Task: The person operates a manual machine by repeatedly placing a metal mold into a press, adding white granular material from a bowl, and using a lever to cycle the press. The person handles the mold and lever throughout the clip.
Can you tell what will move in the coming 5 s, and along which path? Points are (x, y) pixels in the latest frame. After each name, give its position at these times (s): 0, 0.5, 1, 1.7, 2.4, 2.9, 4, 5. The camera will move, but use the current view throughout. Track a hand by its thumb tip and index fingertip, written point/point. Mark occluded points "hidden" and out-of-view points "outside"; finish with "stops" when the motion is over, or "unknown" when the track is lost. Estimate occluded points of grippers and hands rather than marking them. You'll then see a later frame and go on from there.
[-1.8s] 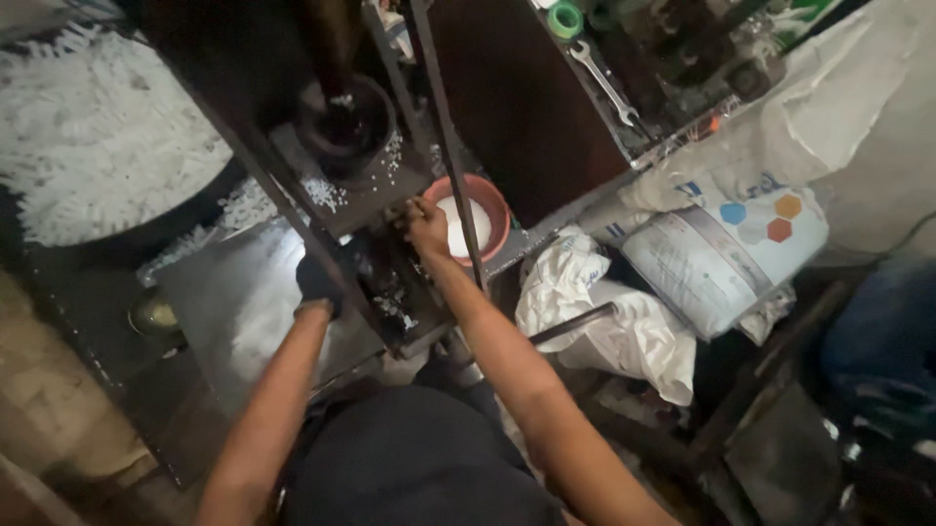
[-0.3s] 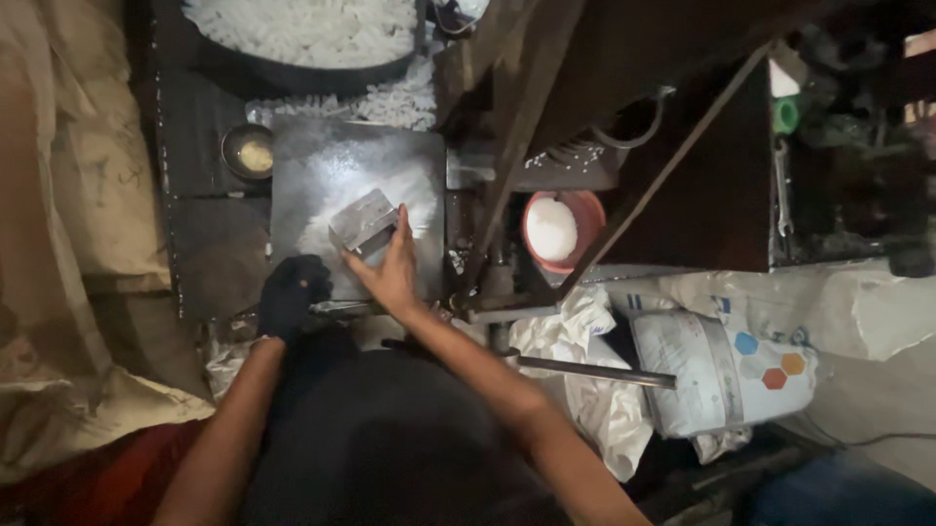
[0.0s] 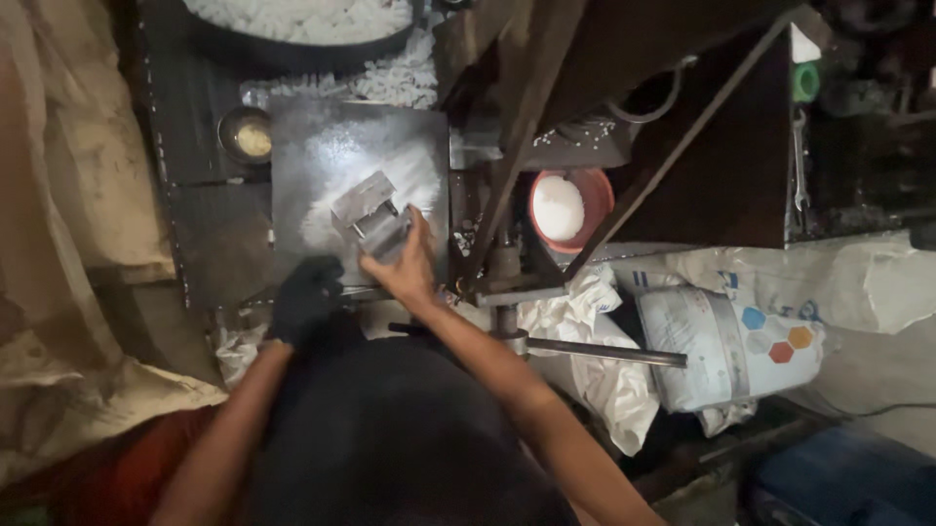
steel mold block: (363, 202) (363, 202) (363, 202) (360, 224) (411, 184) (420, 222) (370, 217) (367, 224)
mold plate with pins: (355, 191) hidden hidden (344, 221) hidden hidden (357, 197) (348, 208)
flat mold end plate: (386, 235) (415, 225) hidden hidden hidden hidden hidden hidden
left hand: (341, 293)/(334, 264) (420, 245)/(418, 218) (454, 182)/(454, 167) (375, 258)/(354, 192) (426, 208)/(416, 158) (429, 256)/(426, 188) (355, 186)/(356, 175) (305, 206)/(308, 197)
right hand: (361, 256)/(414, 204) (465, 276)/(467, 267) (520, 249)/(523, 245) (517, 246)/(521, 243) (517, 247)/(521, 251) (518, 249)/(520, 251) (390, 243)/(387, 242) (419, 247)/(412, 253)

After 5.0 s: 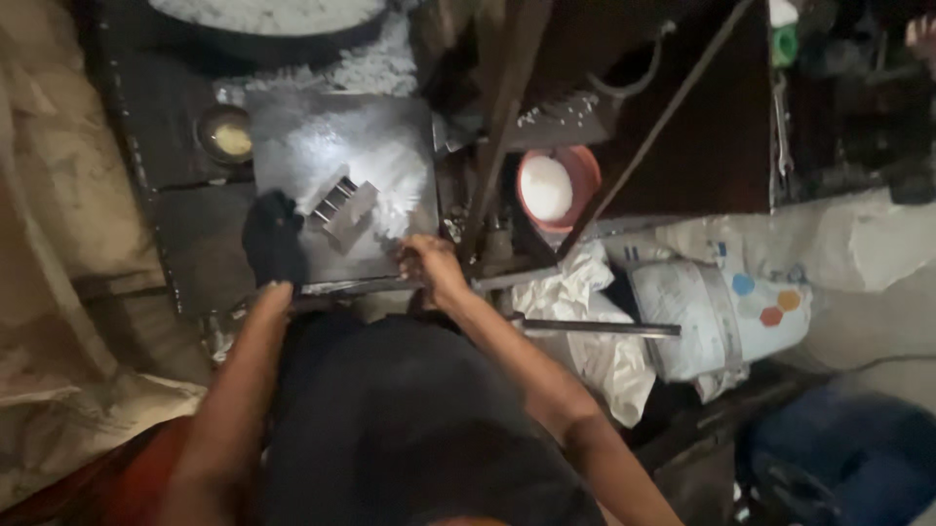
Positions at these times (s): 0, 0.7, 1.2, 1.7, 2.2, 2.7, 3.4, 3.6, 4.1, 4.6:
steel mold block: (351, 213) (364, 214) (391, 211) (389, 204) stops
mold plate with pins: (329, 199) (348, 207) (363, 214) (350, 212) (265, 276) (262, 327) (261, 275) (272, 253) (316, 260) (327, 266)
left hand: (285, 200)/(286, 190) (346, 223)/(358, 191) (364, 240)/(366, 176) (356, 245)/(344, 174) (244, 254)/(262, 245) (229, 307)/(248, 294) (219, 262)/(245, 250) (228, 229)/(257, 221) (278, 236)/(311, 229) (298, 243)/(320, 237)
right hand: (407, 233)/(400, 240) (428, 258)/(426, 246) (531, 222)/(534, 215) (526, 227)/(530, 219) (357, 238)/(350, 226) (231, 180)/(228, 131) (254, 177)/(250, 148) (327, 232)/(292, 199) (372, 250)/(314, 231) (377, 256)/(331, 239)

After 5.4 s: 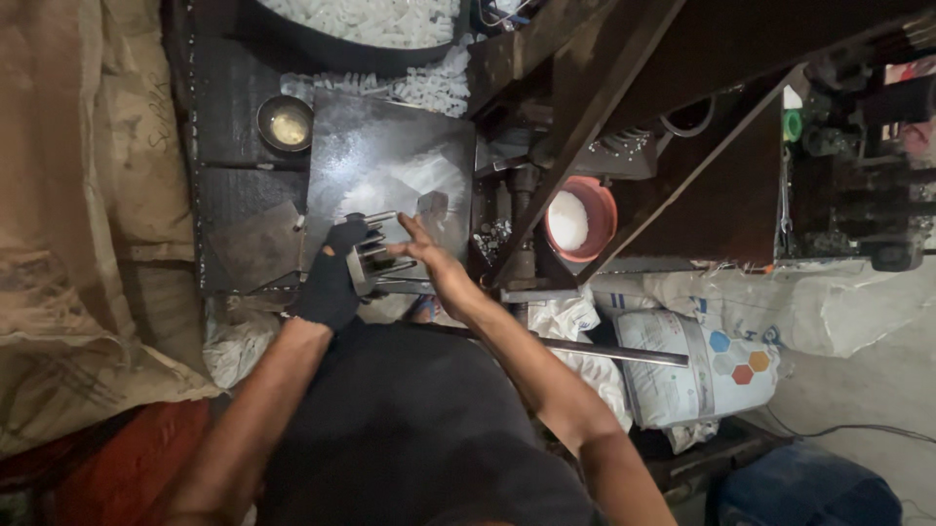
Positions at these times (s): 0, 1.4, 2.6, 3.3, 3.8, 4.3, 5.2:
steel mold block: (433, 213) (448, 223) (404, 210) (414, 202) (414, 202) (414, 202) (413, 194)
mold plate with pins: (366, 260) (378, 210) (387, 208) (404, 193) hidden hidden (402, 187)
flat mold end plate: hidden hidden hidden (418, 240) (467, 245) (456, 236) (436, 218)
left hand: (352, 226)/(372, 231) (393, 248)/(387, 172) (400, 224)/(391, 202) (374, 267)/(374, 253) (454, 230)/(463, 217) (502, 178)/(493, 168) (389, 196)/(389, 178)
right hand: (412, 251)/(385, 253) (437, 256)/(468, 185) (423, 194)/(390, 160) (437, 265)/(422, 219) (468, 299)/(462, 268) (566, 252)/(570, 265) (422, 225)/(455, 202)

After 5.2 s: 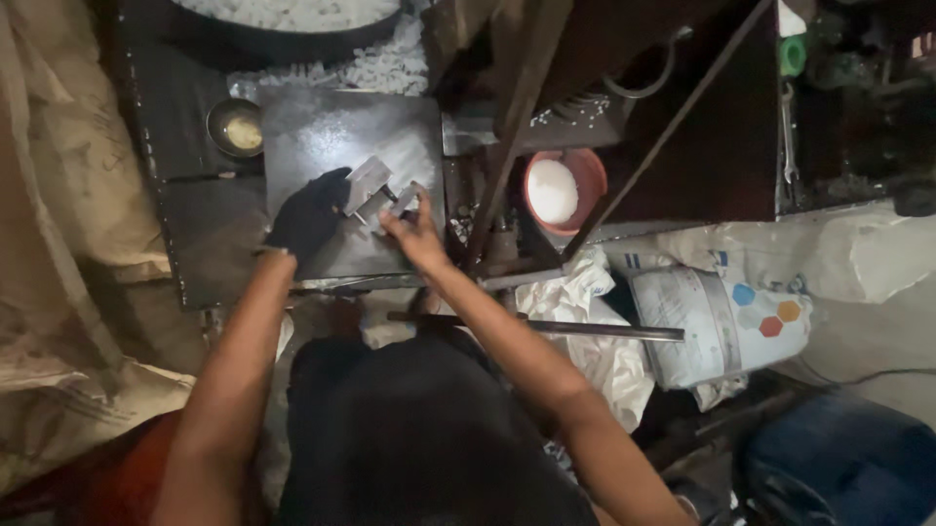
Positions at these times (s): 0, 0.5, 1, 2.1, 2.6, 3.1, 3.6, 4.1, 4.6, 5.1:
steel mold block: (367, 184) (381, 182) (459, 126) hidden hidden hidden hidden hidden hidden hidden
mold plate with pins: (358, 177) (374, 173) (443, 128) hidden hidden hidden hidden hidden hidden hidden
flat mold end plate: (401, 205) (392, 196) (484, 124) hidden hidden hidden hidden hidden hidden hidden
metal clamp screw crossbar: (512, 324) (512, 324) (512, 324) (512, 324) (485, 325) (506, 318) (500, 320) (528, 324) stops
left hand: (341, 189)/(341, 170) (387, 216)/(363, 171) (456, 157)/(441, 105) (407, 171)/(417, 171) (391, 267)/(398, 255) (369, 332)/(366, 331) (366, 355)/(357, 355) (481, 224)/(476, 218) (482, 206)/(485, 215) (488, 212)/(492, 218)
right hand: (384, 215)/(421, 185) (444, 246)/(440, 236) (529, 229)/(534, 226) (540, 261)/(546, 257) (496, 304)/(500, 295) (654, 300)/(628, 284) (638, 283)/(618, 286) (688, 256)/(677, 254) outside outside

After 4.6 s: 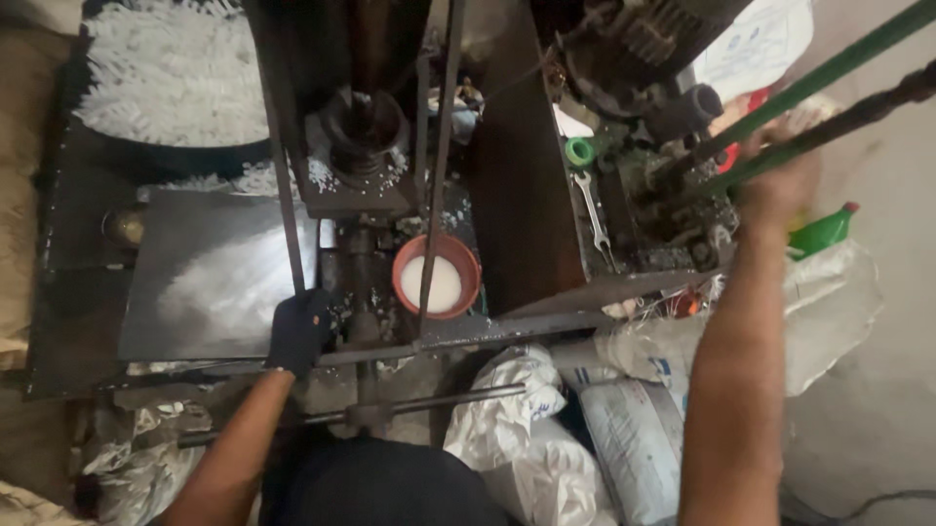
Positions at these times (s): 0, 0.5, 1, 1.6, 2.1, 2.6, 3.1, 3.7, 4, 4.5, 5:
metal clamp screw crossbar: (366, 413) (366, 413) (366, 413) (366, 413) (366, 413) (366, 413) (373, 414) (388, 426) (395, 430) (395, 415) (386, 411)
black-handled control lever: (775, 183) (758, 187) (757, 198) (761, 196) (766, 199) (782, 261) (784, 218) stops
left hand: (324, 296)/(334, 306) (324, 299)/(337, 307) (325, 298)/(338, 304) (325, 299)/(336, 308) (324, 301)/(329, 302) (324, 299)/(332, 292) (284, 415)/(277, 403) (267, 438)/(261, 431) (271, 443)/(264, 443) (287, 420)/(295, 421) (216, 325)/(231, 322)
right hand: (757, 130)/(762, 138) (754, 136)/(759, 144) (757, 138)/(757, 140) (762, 141)/(760, 153) (737, 163)/(753, 175) (788, 227)/(777, 257) (691, 316)/(713, 303) (556, 365)/(544, 381) (570, 370)/(553, 384) (292, 458)/(288, 457) (214, 408)/(220, 411)

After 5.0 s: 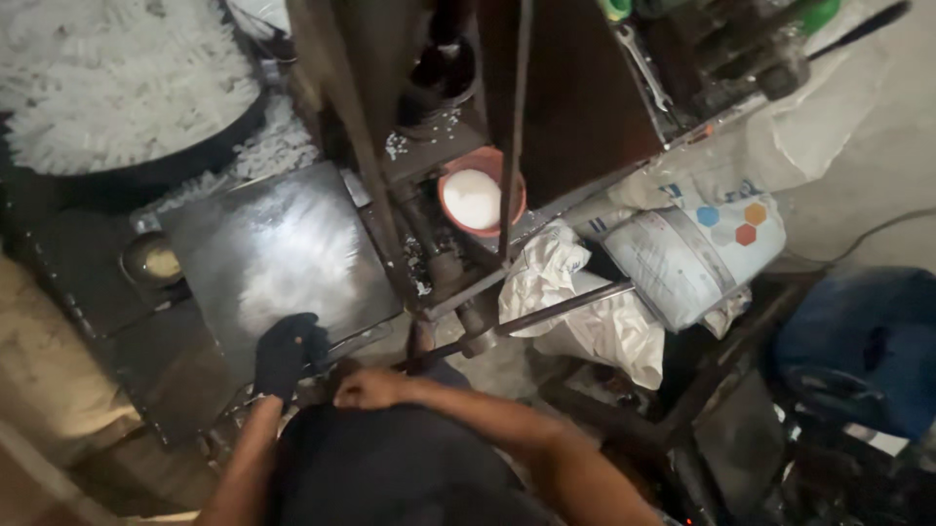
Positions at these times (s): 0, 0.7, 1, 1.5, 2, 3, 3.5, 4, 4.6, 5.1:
steel mold block: hidden hidden hidden (294, 269) (289, 283) (289, 283) (289, 283) (304, 280) (294, 294) (336, 279)
flat mold end plate: hidden hidden hidden (317, 280) (308, 297) (331, 309) hidden hidden hidden hidden
left hand: (306, 328)/(316, 320) (385, 204)/(368, 181) (366, 207)/(350, 181) (312, 287)/(262, 267) (258, 339)/(269, 335) (345, 331)/(320, 305) (363, 223)/(358, 207) (330, 232)/(321, 229) (309, 300)/(292, 269) (348, 307)/(321, 250)
right hand: (340, 399)/(343, 398) (433, 175)/(426, 178) (423, 181)/(418, 182) (425, 268)/(424, 268) (315, 289)/(309, 277) (350, 338)/(353, 294) (449, 264)/(452, 256) stops

